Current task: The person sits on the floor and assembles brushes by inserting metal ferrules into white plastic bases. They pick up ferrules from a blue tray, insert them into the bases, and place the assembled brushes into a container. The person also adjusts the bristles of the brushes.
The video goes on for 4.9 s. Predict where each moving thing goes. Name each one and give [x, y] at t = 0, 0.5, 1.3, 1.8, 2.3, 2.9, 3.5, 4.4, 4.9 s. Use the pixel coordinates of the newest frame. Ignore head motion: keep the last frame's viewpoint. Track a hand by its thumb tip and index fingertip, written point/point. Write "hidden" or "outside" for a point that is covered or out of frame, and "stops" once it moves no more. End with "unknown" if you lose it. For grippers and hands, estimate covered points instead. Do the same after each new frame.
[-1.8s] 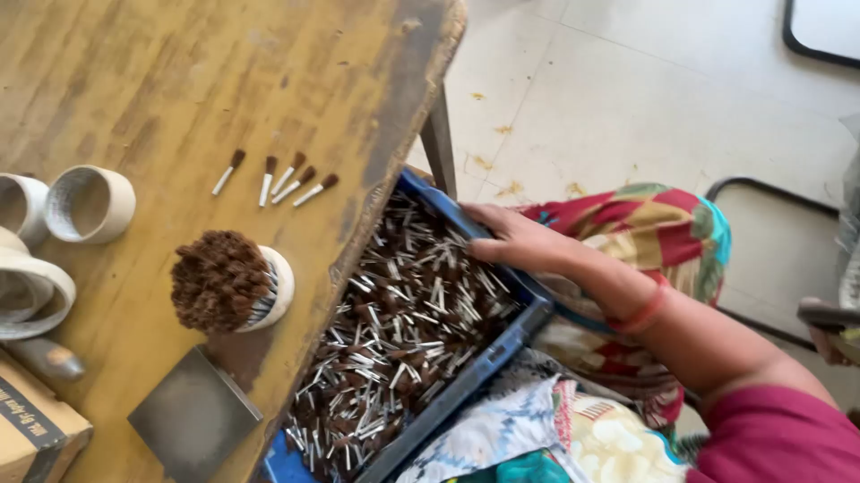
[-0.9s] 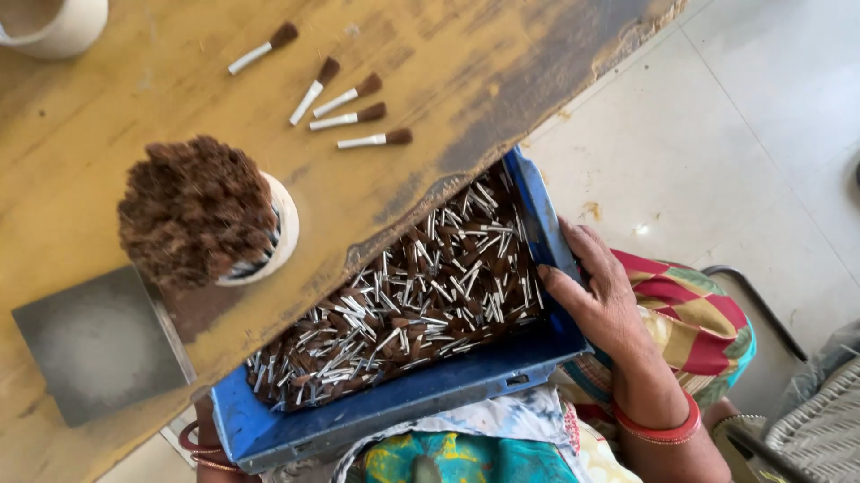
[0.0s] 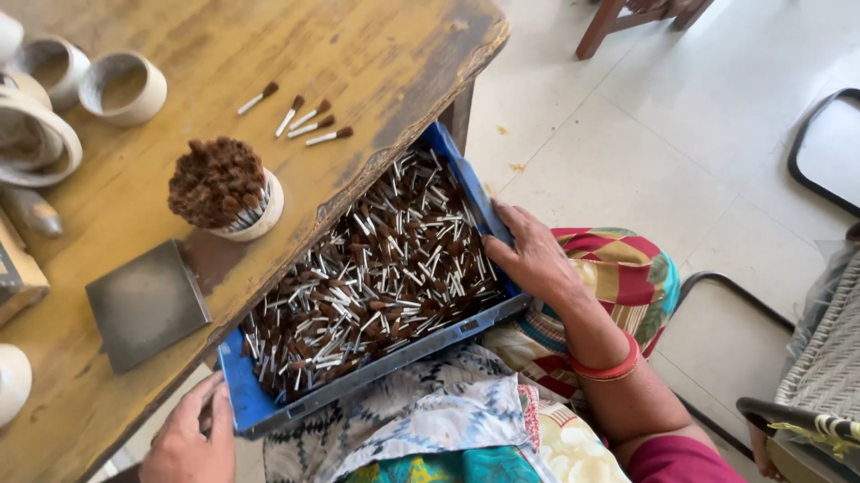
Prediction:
blue plastic tray of brush heads: [365, 275] [407, 272] [412, 260] [400, 247] [368, 276] stops
handful of small brown brushes: hidden hidden hidden [362, 289] [369, 240] [365, 259] [355, 281] [343, 310] [355, 284]
left hand: [227, 393]/[219, 375] [374, 294]/[412, 224] [371, 289]/[390, 240] [351, 295]/[365, 265] [391, 272]/[384, 247] [384, 269]/[377, 252] [360, 250]/[369, 245] [355, 294]/[358, 280] [383, 289]/[356, 255]
right hand: [487, 242]/[496, 203] [496, 249]/[499, 209] [491, 220]/[489, 187] [491, 225]/[491, 190] [401, 247]/[374, 224] [367, 280]/[353, 235] [367, 358]/[365, 318] [396, 383]/[392, 375] [351, 300]/[336, 275]

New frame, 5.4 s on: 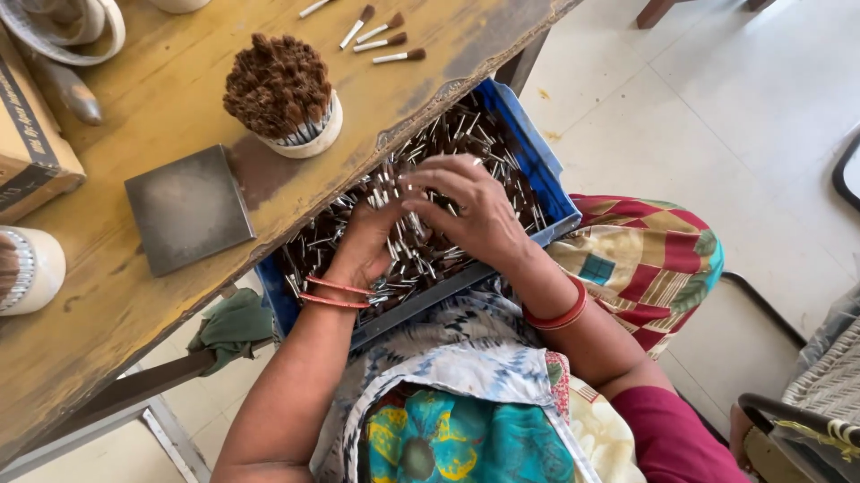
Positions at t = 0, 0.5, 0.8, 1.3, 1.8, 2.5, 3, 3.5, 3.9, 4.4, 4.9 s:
handful of small brown brushes: [394, 208] [401, 212] [395, 213] [397, 190] [395, 210] [400, 203] [407, 218] [405, 205] [408, 226] [437, 232] [436, 219]
left hand: [407, 189]/[412, 181] [418, 201]/[420, 192] [406, 190]/[415, 180] [415, 205]/[400, 175] [406, 179]/[415, 171] [406, 183]/[421, 182] [428, 201]/[430, 192] [421, 206]/[416, 197] [407, 183]/[415, 181] [442, 196]/[450, 197] [443, 191]/[454, 198]
right hand: [407, 212]/[404, 180] [430, 194]/[417, 185] [399, 236]/[382, 187] [408, 223]/[393, 204] [416, 208]/[405, 192] [418, 211]/[410, 197] [431, 193]/[421, 179] [418, 217]/[404, 204] [402, 245]/[391, 227] outside outside

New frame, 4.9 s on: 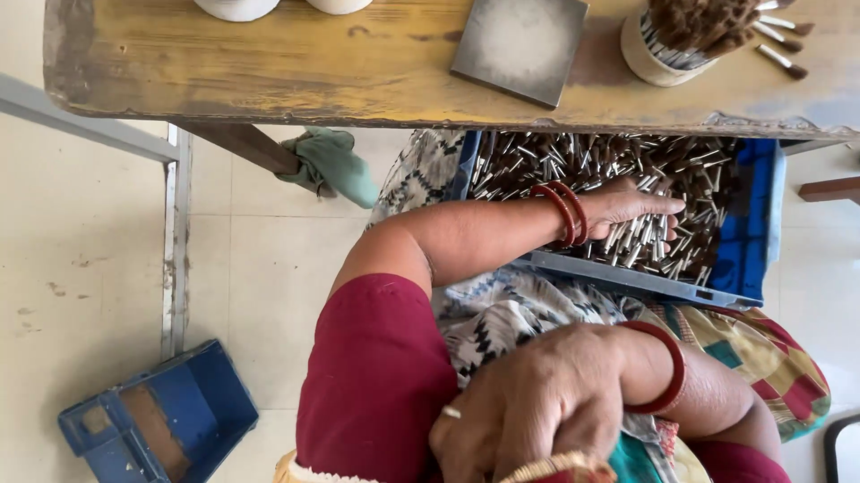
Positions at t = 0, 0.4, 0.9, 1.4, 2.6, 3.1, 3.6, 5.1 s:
handful of small brown brushes: [640, 223] [639, 213] [638, 236] [656, 201] [657, 209] [655, 204] [655, 212] [665, 195]
left hand: [678, 205]/[674, 218] [681, 197]/[675, 209] [676, 214]/[675, 220] [645, 164]/[648, 179] [659, 184]/[656, 190] [675, 204]/[675, 193] [654, 222]/[665, 207] [679, 186]/[676, 182]
right hand: outside [546, 467]/[521, 467] [562, 334]/[544, 314] [665, 250]/[660, 227] [654, 240]/[703, 194] [693, 220]/[706, 195] [655, 235]/[707, 163] [693, 221]/[704, 199]

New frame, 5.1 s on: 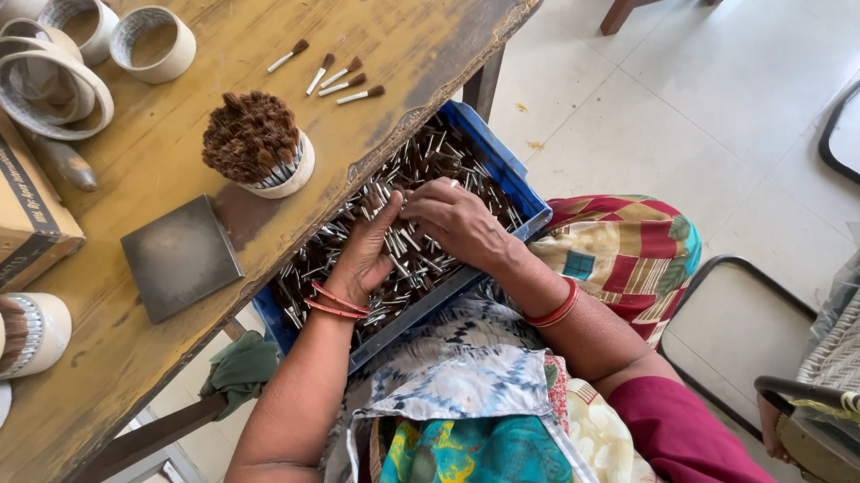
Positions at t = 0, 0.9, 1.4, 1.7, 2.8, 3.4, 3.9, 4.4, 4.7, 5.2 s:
left hand: [400, 203]/[402, 197] [401, 204]/[411, 199] [411, 222]/[399, 208] [426, 222]/[417, 208] [398, 206]/[405, 197] [395, 209]/[395, 196] [390, 195]/[405, 196] [427, 237]/[430, 209] [425, 231]/[424, 206] [421, 225]/[412, 203]
right hand: [414, 227]/[401, 212] [416, 218]/[413, 204] [411, 242]/[389, 224] [415, 239]/[399, 224] [414, 224]/[402, 204] [403, 258]/[379, 202] [421, 234]/[404, 217] [401, 271]/[368, 204] [402, 264]/[376, 193] [412, 223]/[400, 204]

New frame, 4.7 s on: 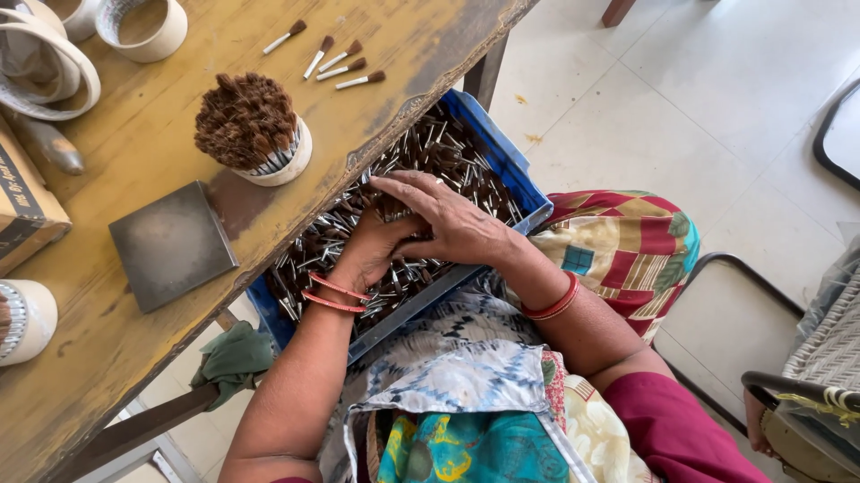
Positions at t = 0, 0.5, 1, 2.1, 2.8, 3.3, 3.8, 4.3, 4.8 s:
left hand: [423, 223]/[423, 197] [419, 216]/[411, 194] [404, 204]/[407, 192] [415, 214]/[413, 198] [418, 213]/[416, 190] [389, 197]/[391, 191] [408, 204]/[414, 191] [414, 204]/[419, 189] [412, 214]/[404, 184]
right hand: [400, 255]/[376, 181] [411, 214]/[400, 193] [406, 226]/[396, 207] [420, 213]/[411, 190] [420, 210]/[417, 190] [409, 224]/[415, 215] [400, 254]/[368, 209] [418, 196]/[416, 188] [403, 229]/[391, 206]

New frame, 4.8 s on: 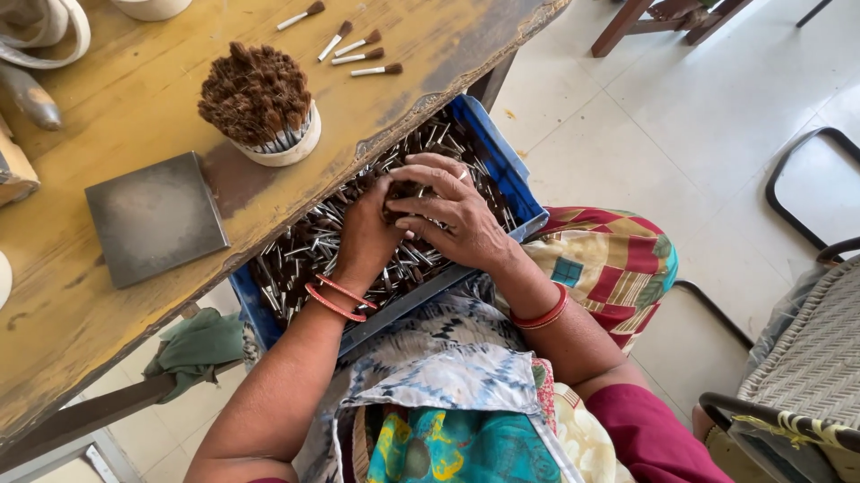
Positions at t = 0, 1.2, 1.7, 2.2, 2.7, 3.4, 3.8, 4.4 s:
handful of small brown brushes: [403, 204] [388, 194] [395, 211] [412, 211] [409, 210] [418, 214] [385, 196] [389, 203]
left hand: [407, 210]/[402, 178] [409, 202]/[408, 190] [421, 217]/[426, 193] [425, 218]/[412, 156] [419, 220]/[412, 152] [437, 232]/[406, 148] [402, 186]/[400, 175] [402, 193]/[404, 182]
right hand: [403, 223]/[393, 198] [406, 237]/[391, 223] [397, 247]/[380, 194] [411, 210]/[406, 187] [413, 199]/[412, 189] [424, 188]/[422, 184] [419, 204]/[420, 190] [413, 213]/[410, 191]

